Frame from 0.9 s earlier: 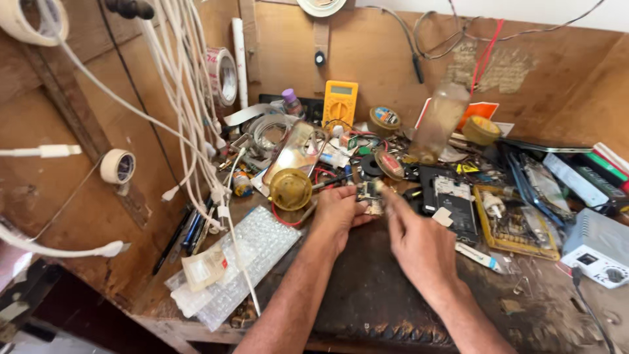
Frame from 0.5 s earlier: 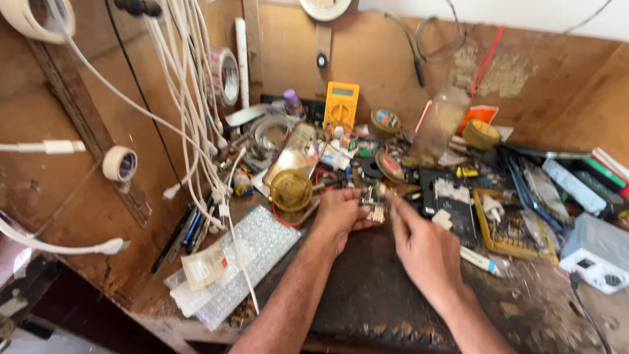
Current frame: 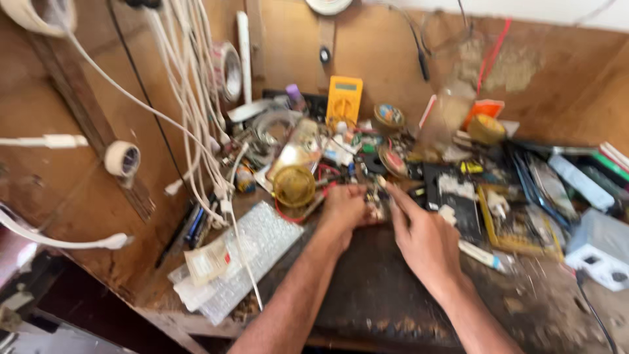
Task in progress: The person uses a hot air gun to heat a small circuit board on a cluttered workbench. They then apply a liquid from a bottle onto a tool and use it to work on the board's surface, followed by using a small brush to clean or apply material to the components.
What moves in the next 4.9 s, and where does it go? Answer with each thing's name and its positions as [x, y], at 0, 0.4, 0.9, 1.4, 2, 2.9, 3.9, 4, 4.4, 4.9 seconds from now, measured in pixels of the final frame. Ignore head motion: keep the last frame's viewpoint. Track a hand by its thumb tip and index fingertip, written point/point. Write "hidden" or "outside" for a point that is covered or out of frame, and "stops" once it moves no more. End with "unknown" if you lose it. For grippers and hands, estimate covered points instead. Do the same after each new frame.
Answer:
small circuit board: [374, 202] [371, 201] [368, 199] [371, 198] [387, 199] [378, 196] [369, 183] [366, 181] [357, 179] [347, 198]
green and white toothbrush: [392, 200] [388, 207] [389, 211] [413, 197] [417, 194] [387, 212] [392, 233] [397, 235] [401, 214] [408, 224]
left hand: [369, 206]/[377, 195] [370, 203]/[377, 194] [368, 207]/[376, 197] [367, 202]/[371, 191] [376, 210]/[376, 192] [369, 203]/[371, 190] [359, 185]/[358, 170] [357, 183]/[355, 167] [338, 171]/[353, 170] [331, 169]/[372, 180]
right hand: [388, 213]/[383, 192] [392, 215]/[386, 192] [391, 226]/[384, 205] [412, 201]/[417, 181] [403, 195]/[400, 203] [388, 222]/[382, 196] [391, 230]/[408, 217] [387, 236]/[404, 226] [396, 219]/[410, 213] [452, 199]/[452, 194]

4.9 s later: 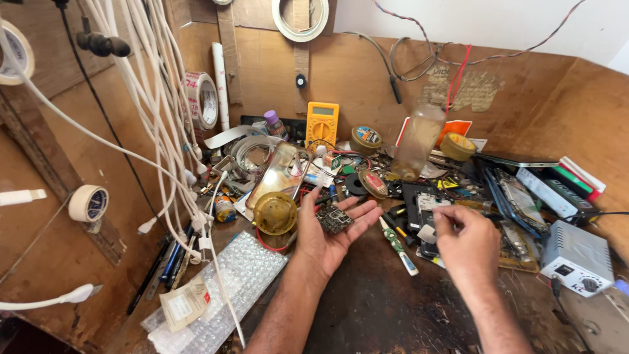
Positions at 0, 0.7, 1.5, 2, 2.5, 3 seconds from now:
small circuit board: [333, 218] [351, 216] [360, 217] [365, 222] stops
small silver metal shield plate: [428, 234] [423, 222] [377, 208] [368, 213] stops
left hand: [316, 190]/[356, 199] [336, 196]/[357, 207] [357, 218]/[359, 197] [361, 222]/[366, 198] [362, 221]/[367, 201] [363, 223]/[369, 204]
right hand: [436, 216]/[436, 210] [417, 225]/[425, 216] [382, 210]/[379, 195] [372, 211]/[370, 202] [378, 211]/[376, 205] [374, 212]/[374, 207]

